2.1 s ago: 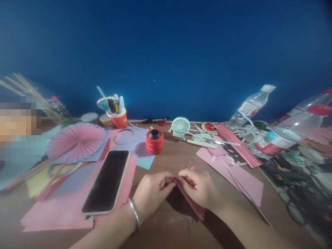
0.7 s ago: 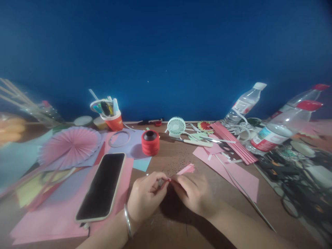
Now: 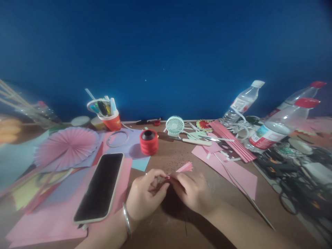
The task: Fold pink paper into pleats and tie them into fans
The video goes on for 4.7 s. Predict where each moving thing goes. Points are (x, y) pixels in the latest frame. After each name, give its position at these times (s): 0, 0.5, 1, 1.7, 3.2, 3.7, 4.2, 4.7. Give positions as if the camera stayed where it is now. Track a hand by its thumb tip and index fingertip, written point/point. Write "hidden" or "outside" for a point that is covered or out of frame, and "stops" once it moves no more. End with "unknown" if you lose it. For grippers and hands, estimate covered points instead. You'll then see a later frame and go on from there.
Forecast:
pleated pink paper tied with thread: (178, 172) (177, 174) (174, 184) (176, 191) (178, 193) (177, 189) (173, 187) (170, 184)
right hand: (174, 180)/(171, 179) (175, 179)/(170, 177) (175, 176)/(175, 182) (174, 178)/(175, 187) (174, 177)/(172, 181) (181, 172)/(178, 177) (174, 175)/(173, 180) (171, 178)/(173, 182)

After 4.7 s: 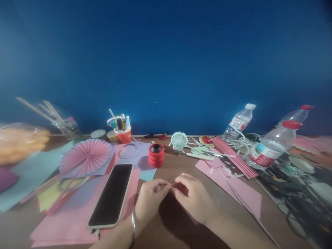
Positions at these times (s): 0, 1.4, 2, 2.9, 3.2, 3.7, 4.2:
pleated pink paper tied with thread: (176, 194) (182, 201) (188, 212) (189, 219) (186, 213) stops
left hand: (170, 186)/(171, 189) (169, 187)/(170, 188) (166, 191)/(167, 196) (163, 183)/(166, 180) (164, 193)/(168, 194) (169, 193)/(167, 188) (170, 189)/(171, 187)
right hand: (177, 188)/(179, 192) (175, 175)/(170, 173) (175, 184)/(170, 189) (172, 193)/(167, 200) (173, 190)/(172, 200) (175, 187)/(173, 196) (177, 189)/(167, 189)

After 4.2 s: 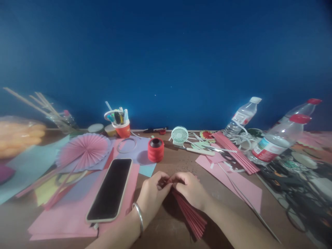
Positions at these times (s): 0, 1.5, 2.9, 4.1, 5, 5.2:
left hand: (170, 184)/(170, 182) (166, 182)/(168, 187) (166, 179)/(167, 183) stops
right hand: (176, 184)/(167, 184) (177, 183)/(172, 186) (180, 177)/(174, 174) (178, 172)/(177, 178) (179, 178)/(177, 180) (175, 181)/(175, 184)

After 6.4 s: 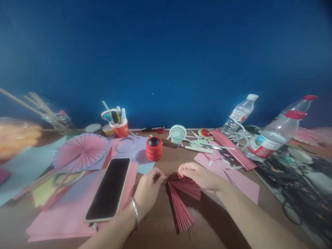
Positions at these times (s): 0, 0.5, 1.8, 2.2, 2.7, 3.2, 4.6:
pleated pink paper tied with thread: (177, 192) (177, 192) (173, 196) (171, 197) (171, 201) (173, 197) (174, 196)
left hand: (164, 176)/(163, 182) (163, 177)/(163, 182) (163, 177)/(164, 181) (160, 176)/(161, 180) (153, 175)/(155, 179) (151, 177)/(153, 178) (145, 176)/(150, 177)
right hand: (183, 173)/(183, 179) (201, 164)/(202, 169) (177, 172)/(179, 175) (175, 180)/(178, 183) (178, 189)/(181, 195) (188, 198)/(189, 203) (196, 202)/(193, 208)

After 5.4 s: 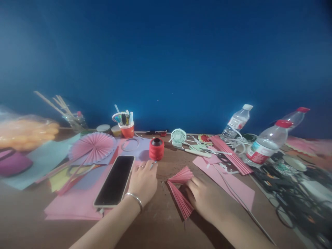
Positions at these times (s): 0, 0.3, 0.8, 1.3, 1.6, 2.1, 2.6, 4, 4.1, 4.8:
pleated pink paper tied with thread: (175, 187) (174, 184) (166, 187) (174, 186) (175, 188) (176, 185) (175, 188) (170, 186) (170, 186) (170, 172)
left hand: (153, 175)/(158, 169) (163, 178)/(164, 181) (157, 179)/(162, 180) (161, 177)/(163, 180) (162, 176)/(164, 179) (164, 175)/(164, 180) (164, 174)/(163, 178) (165, 176)/(163, 182) (165, 176)/(164, 182) (171, 178)/(173, 182)
right hand: (191, 188)/(189, 190) (184, 185)/(182, 186) (169, 179)/(170, 181) (175, 175)/(172, 176) (174, 178)/(166, 175) (180, 166)/(177, 166) (176, 175)/(173, 176) (175, 172)/(174, 174) (173, 174)/(175, 177) (173, 170)/(171, 174)

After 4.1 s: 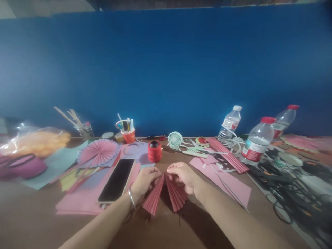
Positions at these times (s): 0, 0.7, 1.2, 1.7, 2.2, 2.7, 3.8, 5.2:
pleated pink paper tied with thread: (165, 183) (165, 168) (164, 164) (166, 159) (167, 160) (156, 175) (147, 183) (149, 172)
left hand: (161, 173)/(160, 179) (164, 173)/(167, 177) (163, 179)/(169, 181) (164, 182)/(168, 184) (167, 184)/(173, 189) (173, 158)/(171, 154) (169, 166)/(177, 160) (160, 153)/(162, 144)
right hand: (168, 171)/(170, 174) (167, 166)/(166, 171) (164, 167)/(164, 172) (172, 160)/(173, 164) (177, 152)/(179, 157) (172, 154)/(172, 158) (185, 147)/(182, 150) (185, 161)/(176, 151)

